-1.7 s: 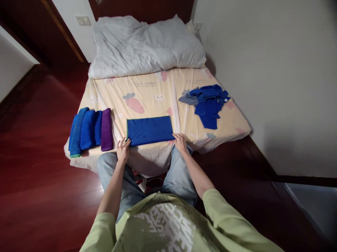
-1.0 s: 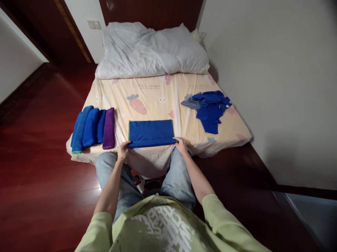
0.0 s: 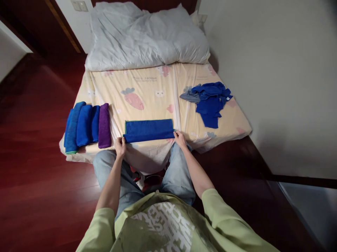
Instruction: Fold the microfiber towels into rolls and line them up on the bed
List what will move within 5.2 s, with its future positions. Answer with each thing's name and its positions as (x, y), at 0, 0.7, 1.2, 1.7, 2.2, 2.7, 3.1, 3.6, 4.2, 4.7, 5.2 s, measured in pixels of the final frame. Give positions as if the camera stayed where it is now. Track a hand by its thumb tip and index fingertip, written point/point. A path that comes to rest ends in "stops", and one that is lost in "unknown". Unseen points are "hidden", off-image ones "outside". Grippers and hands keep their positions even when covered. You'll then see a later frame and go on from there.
left hand: (124, 137)/(124, 139) (124, 138)/(124, 139) (125, 138)/(125, 140) (125, 139)/(126, 137) (130, 144)/(129, 136) (130, 144)/(129, 136) (132, 142)/(131, 135) (125, 143)/(130, 138) (123, 139)/(123, 138) stops
right hand: (174, 132)/(173, 135) (174, 133)/(173, 134) (174, 134)/(174, 135) (174, 135)/(170, 133) (173, 140)/(168, 133) (172, 137)/(169, 132) (172, 135)/(170, 131) (175, 138)/(169, 133) (174, 135)/(173, 135) stops

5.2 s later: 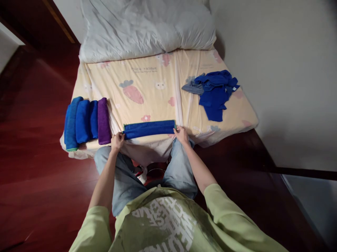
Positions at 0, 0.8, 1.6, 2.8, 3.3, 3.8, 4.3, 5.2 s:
blue towel with green trim: (150, 130) (150, 129) (150, 132) (149, 126) (149, 126) (151, 126) (148, 126) (95, 123)
left hand: (124, 134)/(124, 134) (130, 139)/(132, 131) (124, 139)/(130, 133) (126, 126)/(124, 122) (126, 127)/(126, 124) (130, 132)/(132, 127) (126, 129)/(130, 129) (99, 150)/(101, 141)
right hand: (174, 129)/(174, 128) (173, 133)/(169, 127) (175, 134)/(170, 128) (172, 123)/(174, 127) (173, 125)/(174, 123) (169, 131)/(167, 127) (170, 125)/(168, 127) (92, 102)/(94, 105)

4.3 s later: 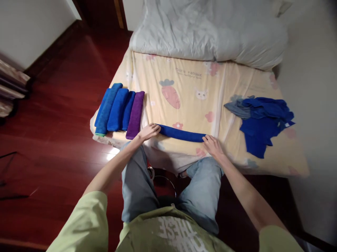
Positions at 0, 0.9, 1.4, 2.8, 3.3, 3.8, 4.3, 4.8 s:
blue towel with green trim: (181, 134) (128, 113) stops
plain royal blue towel: (266, 107) (266, 107) (266, 107) (266, 107) (267, 102) (270, 107) (198, 148) (190, 152)
left hand: (157, 130)/(160, 130) (124, 142)/(130, 134) (129, 156)/(135, 145) unknown
right hand: (204, 141)/(200, 142) (131, 90)/(131, 93) (155, 114)/(148, 108) (254, 120)/(258, 114) (251, 102)/(258, 98) (237, 130)/(243, 117) (171, 189)/(166, 179) (172, 189)/(173, 172)

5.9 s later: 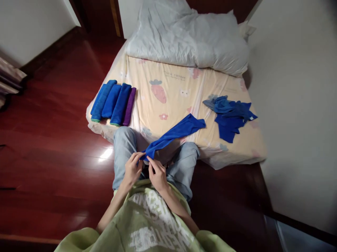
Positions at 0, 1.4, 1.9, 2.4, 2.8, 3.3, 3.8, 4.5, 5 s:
plain royal blue towel: (174, 134) (97, 185) (91, 184) (137, 141) (181, 123) (184, 122) (190, 122) (193, 110) (182, 102)
right hand: (151, 164)/(146, 155) (159, 180)/(153, 177) (177, 167)/(172, 163) (225, 140)/(221, 137) (253, 133)/(250, 132) (266, 137)/(267, 136) (279, 137)/(280, 138) (259, 105)/(260, 105) (230, 124)/(226, 123)

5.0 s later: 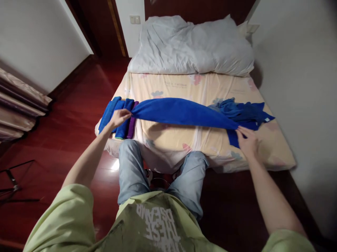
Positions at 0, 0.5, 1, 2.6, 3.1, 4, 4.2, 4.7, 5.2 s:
plain royal blue towel: (182, 113) (178, 130) (178, 130) (178, 137) (180, 132) stops
left hand: (131, 115)/(132, 116) (133, 137)/(135, 139) (138, 140)/(140, 138) (146, 109)/(141, 109) (146, 107)/(143, 107) (152, 131)/(148, 124) (150, 134)/(145, 128) (132, 161)/(129, 150) (134, 160)/(131, 149)
right hand: (237, 131)/(233, 130) (223, 153)/(219, 153) (224, 145)/(227, 150) unknown

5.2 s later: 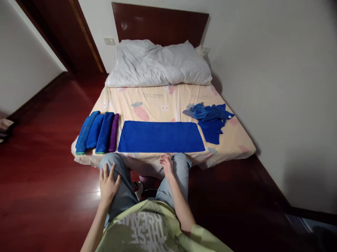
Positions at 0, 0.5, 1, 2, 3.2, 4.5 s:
plain royal blue towel: (161, 137) (161, 137) (161, 137) (166, 136) (163, 136) (161, 116)
left hand: (118, 174)/(114, 163) (119, 174)/(115, 164) (118, 174)/(113, 165) (155, 130)/(158, 131) (163, 120)/(161, 118) (147, 86)/(146, 89)
right hand: (165, 156)/(165, 154) (165, 155)/(164, 153) (164, 151)/(163, 150) (163, 148)/(162, 146) (162, 149)/(161, 147) (187, 116)/(185, 123)

